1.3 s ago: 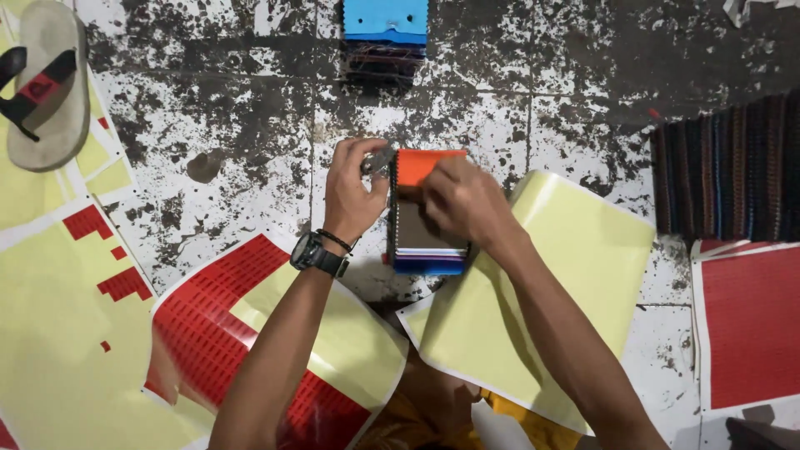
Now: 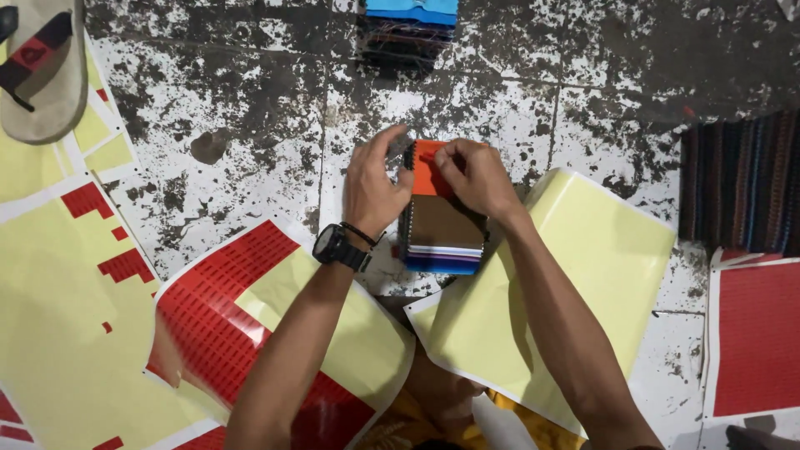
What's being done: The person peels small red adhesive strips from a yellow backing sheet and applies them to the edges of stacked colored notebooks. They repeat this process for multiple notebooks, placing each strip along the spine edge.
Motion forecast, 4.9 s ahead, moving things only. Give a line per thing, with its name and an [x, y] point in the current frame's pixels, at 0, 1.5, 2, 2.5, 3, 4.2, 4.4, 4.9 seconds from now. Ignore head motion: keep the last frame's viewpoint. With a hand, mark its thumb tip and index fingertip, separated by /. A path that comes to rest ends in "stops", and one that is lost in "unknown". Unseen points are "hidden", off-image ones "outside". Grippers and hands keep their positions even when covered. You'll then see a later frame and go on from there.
left hand: [395, 173]/[402, 130] [405, 159]/[419, 128] [401, 157]/[414, 154] [402, 167]/[407, 170] [383, 157]/[407, 148] [402, 160]/[418, 157] [401, 158]/[419, 155] [398, 144]/[406, 128]
right hand: [440, 163]/[438, 164] [435, 166]/[433, 164] [432, 161]/[430, 160] [437, 146]/[440, 153] [442, 148]/[443, 151] [436, 161]/[432, 160] [432, 169]/[436, 163] [441, 152]/[445, 161]

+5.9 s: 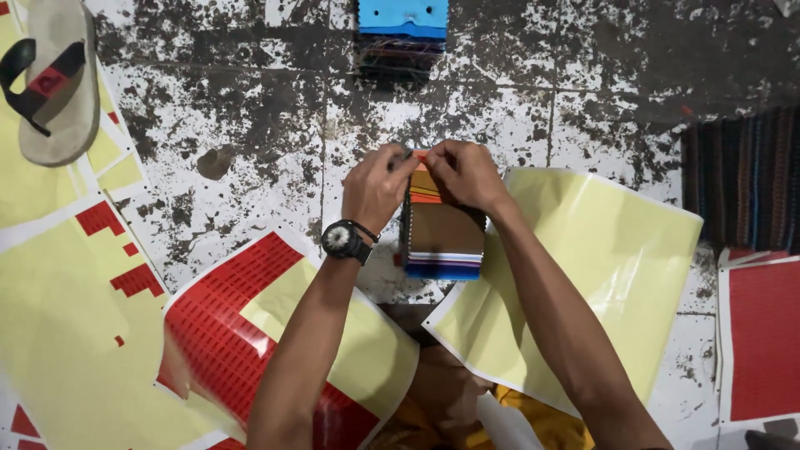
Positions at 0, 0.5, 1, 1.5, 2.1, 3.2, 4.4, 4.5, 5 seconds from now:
left hand: [403, 166]/[413, 165] [406, 163]/[414, 165] [400, 148]/[408, 135] [398, 143]/[406, 136] [385, 132]/[392, 123] [396, 160]/[414, 153] [408, 164]/[416, 166] stops
right hand: [429, 164]/[427, 165] [440, 162]/[437, 157] [441, 161]/[447, 171] [438, 172]/[438, 169] [434, 180]/[432, 176] [440, 155]/[443, 158] [432, 166]/[431, 166] [430, 166]/[429, 166] [443, 162]/[441, 158]

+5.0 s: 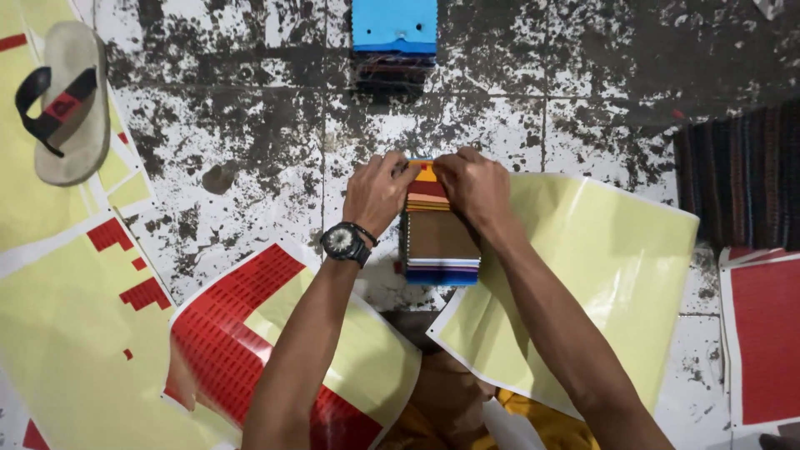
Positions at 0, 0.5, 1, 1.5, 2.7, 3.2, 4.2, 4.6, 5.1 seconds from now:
multicolored swatch notebook: [442, 222] [442, 224] [441, 223] [441, 219] [445, 234] [460, 232] stops
yellow backing sheet: [572, 292] [572, 292] [572, 292] [572, 292] [572, 292] [568, 290] [515, 310] [533, 315] [524, 321]
small metal blade: [400, 167] hidden hidden hidden hidden hidden [642, 324] hidden hidden
left hand: [401, 172]/[415, 170] [415, 164]/[434, 159] [418, 164]/[426, 153] [410, 194]/[418, 148] [454, 267]/[464, 227] [626, 349]/[654, 337] [636, 342]/[663, 336] [660, 346]/[663, 326] [650, 334]/[648, 318]
right hand: [438, 170]/[436, 167] [442, 178]/[446, 174] [446, 214]/[423, 156] [448, 176]/[446, 161] [446, 305]/[437, 270] [665, 371]/[665, 356] [630, 330]/[628, 323] [643, 337]/[652, 334] [632, 327]/[630, 319]

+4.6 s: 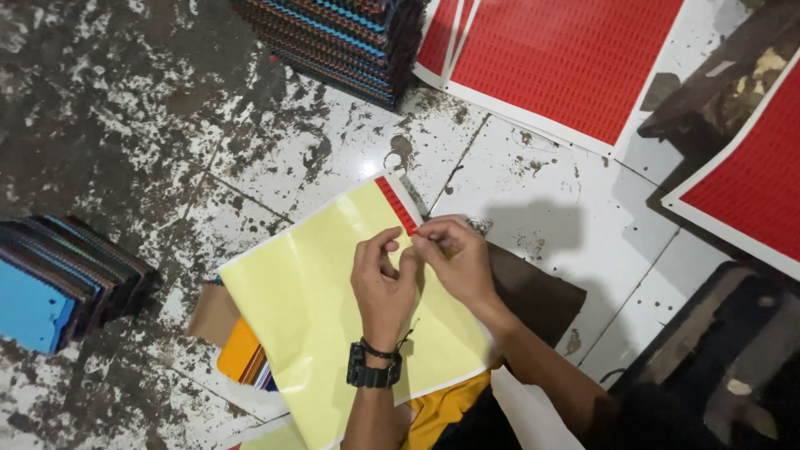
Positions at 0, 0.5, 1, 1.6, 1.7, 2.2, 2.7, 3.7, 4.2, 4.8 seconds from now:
left hand: [407, 251]/[397, 234] [396, 249]/[389, 237] [408, 254]/[377, 229] [390, 252]/[362, 223] [391, 241]/[364, 211] [390, 246]/[356, 213] [394, 252]/[362, 223] [385, 237]/[353, 219] [339, 239]/[329, 215] [326, 251]/[321, 221]
right hand: [414, 241]/[416, 231] [408, 238]/[408, 228] [412, 248]/[414, 230] [402, 239]/[399, 222] [404, 236]/[400, 223] [406, 238]/[404, 205] [393, 231]/[398, 221] [388, 222]/[395, 212] [387, 258]/[389, 250] [388, 215]/[392, 207]

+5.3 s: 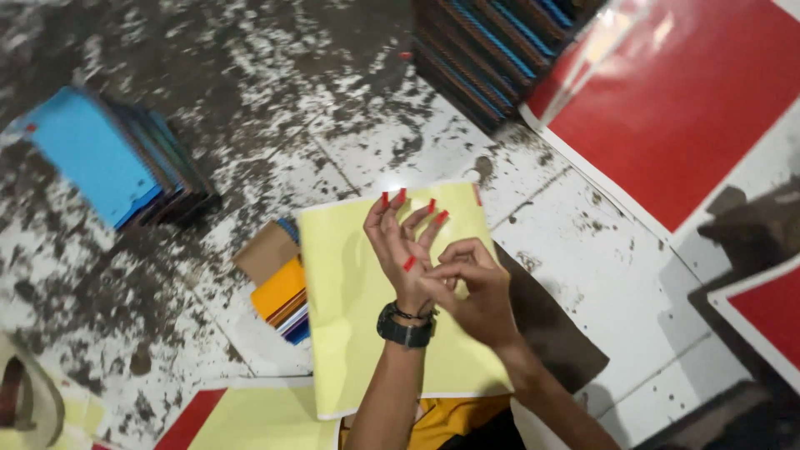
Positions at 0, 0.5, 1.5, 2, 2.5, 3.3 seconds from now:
multicolored swatch notebook: [276, 283] [276, 283] [276, 283] [288, 283] [299, 281] [296, 279]
small metal blade: hidden [275, 299] [251, 295] [243, 294] [239, 269] [210, 276]
left hand: [389, 219]/[385, 201] [230, 319]/[266, 309] [211, 306]/[260, 299] [248, 295]/[243, 285] [247, 278]/[246, 267] [221, 299]/[207, 278]
right hand: [421, 280]/[428, 271] [286, 306]/[279, 303] [259, 293]/[255, 290] [248, 259]/[254, 257] [263, 253]/[267, 254] [265, 262]/[269, 259]

